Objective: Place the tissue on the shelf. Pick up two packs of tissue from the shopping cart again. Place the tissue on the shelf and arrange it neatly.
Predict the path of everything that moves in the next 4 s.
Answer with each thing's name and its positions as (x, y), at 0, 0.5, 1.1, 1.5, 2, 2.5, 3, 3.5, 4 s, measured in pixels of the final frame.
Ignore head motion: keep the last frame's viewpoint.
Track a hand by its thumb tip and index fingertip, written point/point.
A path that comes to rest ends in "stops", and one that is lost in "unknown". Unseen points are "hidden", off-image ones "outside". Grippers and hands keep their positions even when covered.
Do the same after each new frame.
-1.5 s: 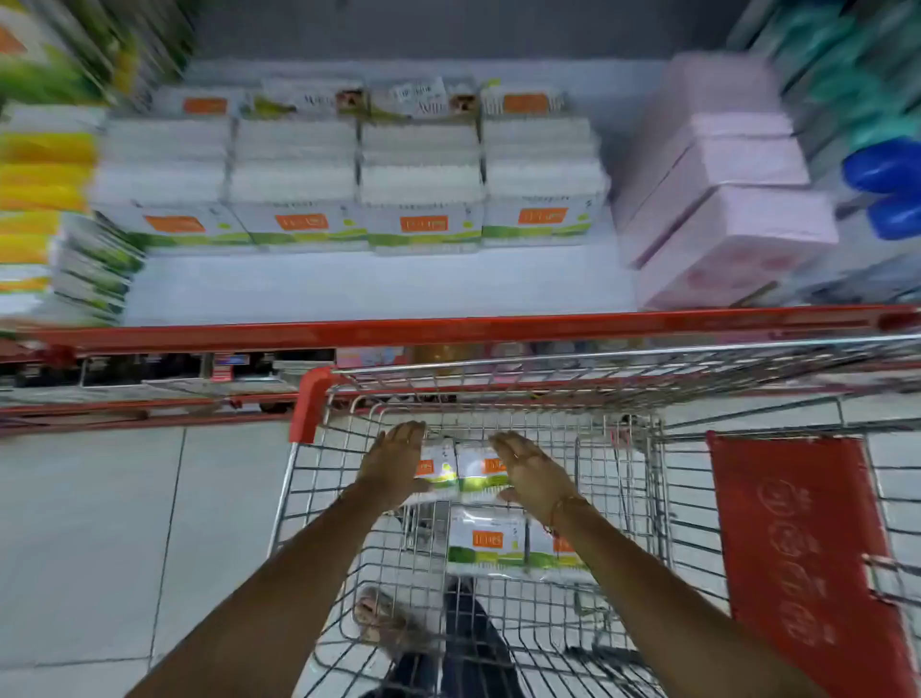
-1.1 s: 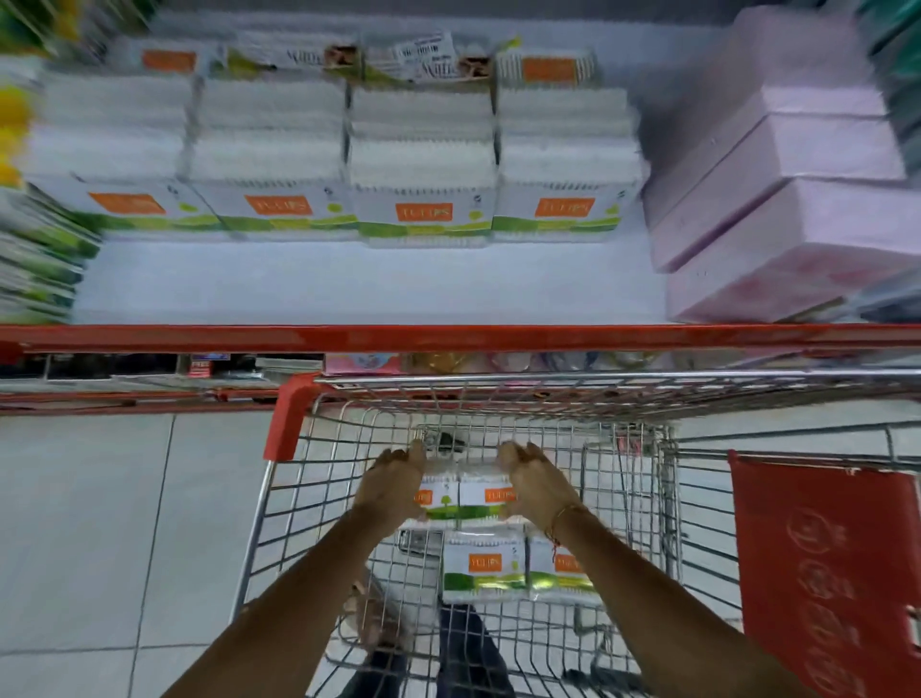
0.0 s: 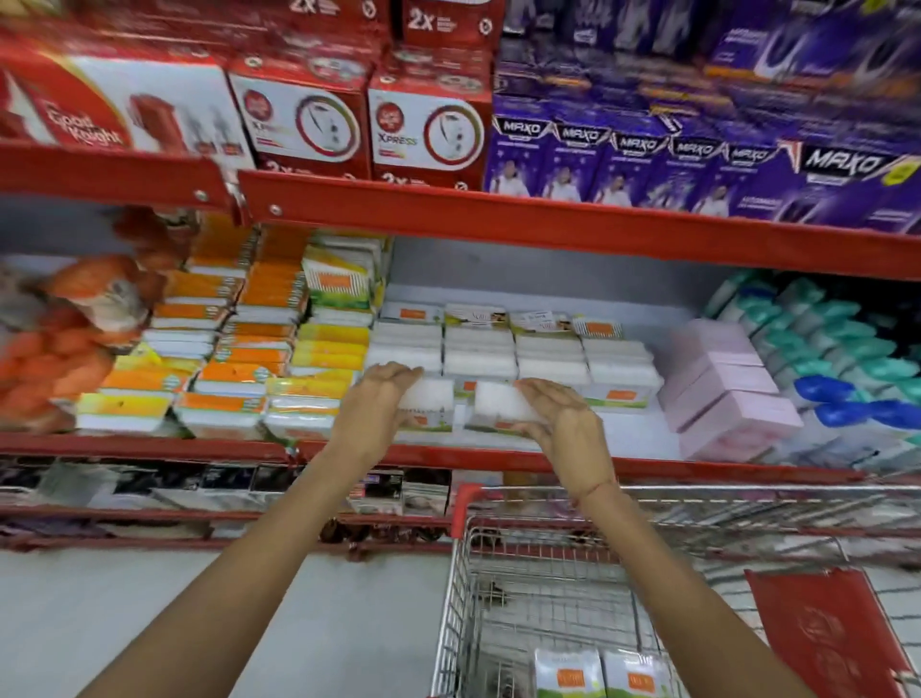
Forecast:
white tissue pack with orange label: (426, 403) (413, 421) (382, 417) (382, 417) (382, 417) (382, 417) (382, 417) (382, 417) (399, 401)
white tissue pack with orange label: (501, 406) (468, 422) (477, 423) (477, 423) (477, 423) (477, 423) (477, 423) (477, 423) (474, 408)
white tissue pack with orange label: (568, 674) (568, 674) (568, 674) (584, 679) (584, 652) (604, 475) (588, 425) (576, 423) (576, 423)
white tissue pack with orange label: (636, 675) (636, 675) (636, 675) (626, 684) (631, 650) (675, 476) (645, 428) stops
left hand: (416, 414)/(419, 362) (402, 432)/(410, 379) (579, 553)/(571, 552) (576, 697)/(556, 645) (567, 660)/(568, 610) (580, 483)/(585, 431) (570, 430)/(579, 386) (446, 404)/(451, 438) (394, 392)/(388, 405)
right hand: (517, 433)/(521, 386) (479, 435)/(480, 388) (613, 591)/(608, 582) outside/(623, 654) (641, 667)/(625, 613) (686, 497)/(681, 443) (656, 444)/(646, 397) (554, 444)/(551, 444) (486, 412)/(486, 417)

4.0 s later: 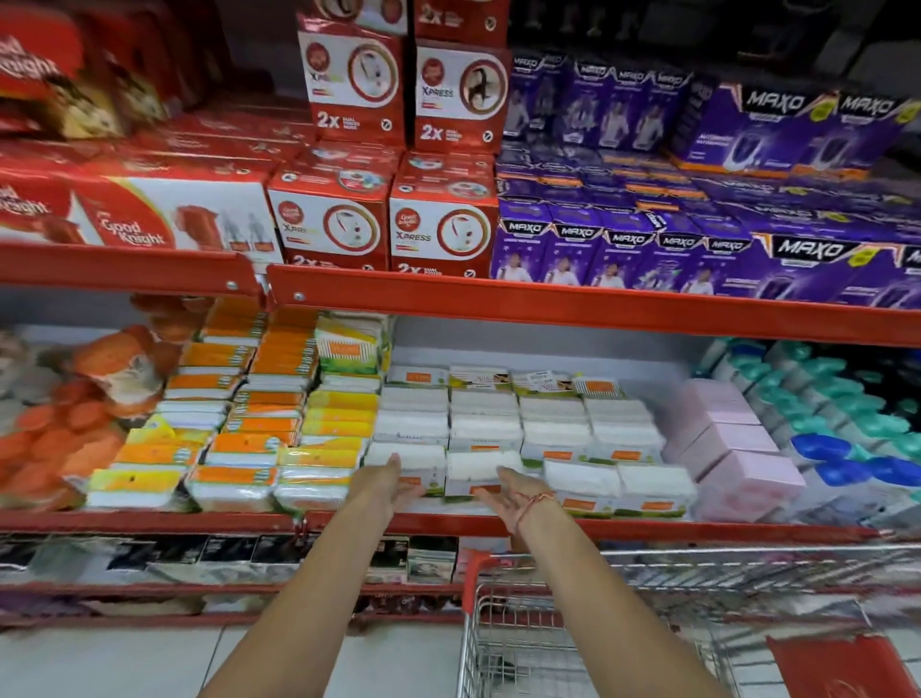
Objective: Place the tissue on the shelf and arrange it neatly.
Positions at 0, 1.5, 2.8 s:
white tissue pack with orange label: (581, 486) (565, 471) (575, 464)
white tissue pack with orange label: (655, 489) (643, 469) (637, 464)
left hand: (402, 459)/(395, 471) (562, 467)/(552, 475) (438, 462)/(413, 409)
right hand: (493, 477)/(492, 481) (648, 468)/(643, 477) (469, 468)/(491, 401)

